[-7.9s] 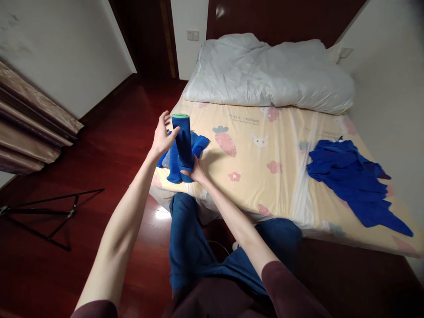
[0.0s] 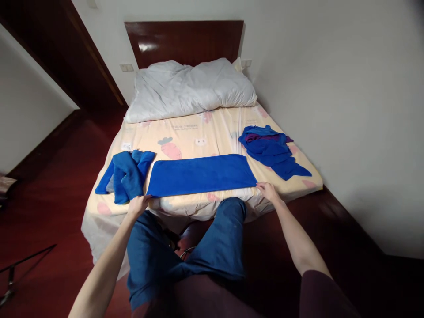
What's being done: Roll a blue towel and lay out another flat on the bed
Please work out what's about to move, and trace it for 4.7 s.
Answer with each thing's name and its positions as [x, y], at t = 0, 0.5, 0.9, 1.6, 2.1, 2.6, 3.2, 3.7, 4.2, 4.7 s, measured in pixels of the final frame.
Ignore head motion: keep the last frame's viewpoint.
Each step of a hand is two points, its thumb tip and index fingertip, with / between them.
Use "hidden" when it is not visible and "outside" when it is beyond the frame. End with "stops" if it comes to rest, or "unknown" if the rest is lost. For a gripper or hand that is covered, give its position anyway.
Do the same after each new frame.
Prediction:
left hand: [149, 198]/[151, 197] [158, 196]/[158, 197] [191, 175]/[190, 166] [192, 182]/[189, 173] [173, 183]/[167, 176] [168, 185]/[161, 176] [170, 186]/[164, 179] [198, 175]/[198, 167] [198, 166]/[196, 159] [188, 165]/[182, 158]
right hand: [257, 186]/[254, 186] [251, 190]/[249, 187] [197, 174]/[198, 164] [194, 179]/[196, 171] [212, 177]/[215, 169] [241, 176]/[246, 169] [241, 178]/[246, 172] [197, 174]/[197, 166] [198, 165]/[199, 158] [208, 164]/[210, 156]

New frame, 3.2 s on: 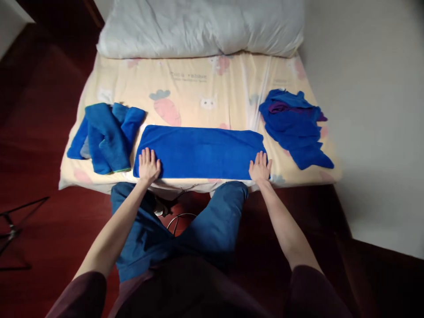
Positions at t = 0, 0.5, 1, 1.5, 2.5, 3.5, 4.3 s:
long bright blue towel: [202, 153] [202, 153] [202, 153] [202, 153] [202, 153] [202, 153] [193, 151]
left hand: [161, 160]/[154, 150] [197, 149]/[198, 139] [199, 137]/[198, 127] [186, 134]/[179, 123] [162, 128]/[155, 120] stops
right hand: [250, 160]/[256, 152] [197, 147]/[197, 137] [199, 135]/[201, 126] [211, 135]/[215, 125] [256, 134]/[258, 128] [259, 133]/[257, 129] [257, 131]/[255, 130]

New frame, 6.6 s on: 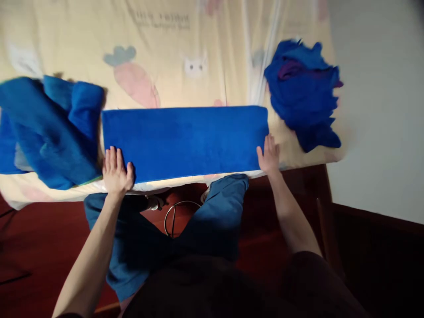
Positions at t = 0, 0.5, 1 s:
left hand: [132, 164]/[119, 149] [121, 232]/[113, 216] [120, 230]/[113, 216]
right hand: [259, 147]/[266, 135] [206, 203]/[204, 193] [187, 191]/[189, 174]

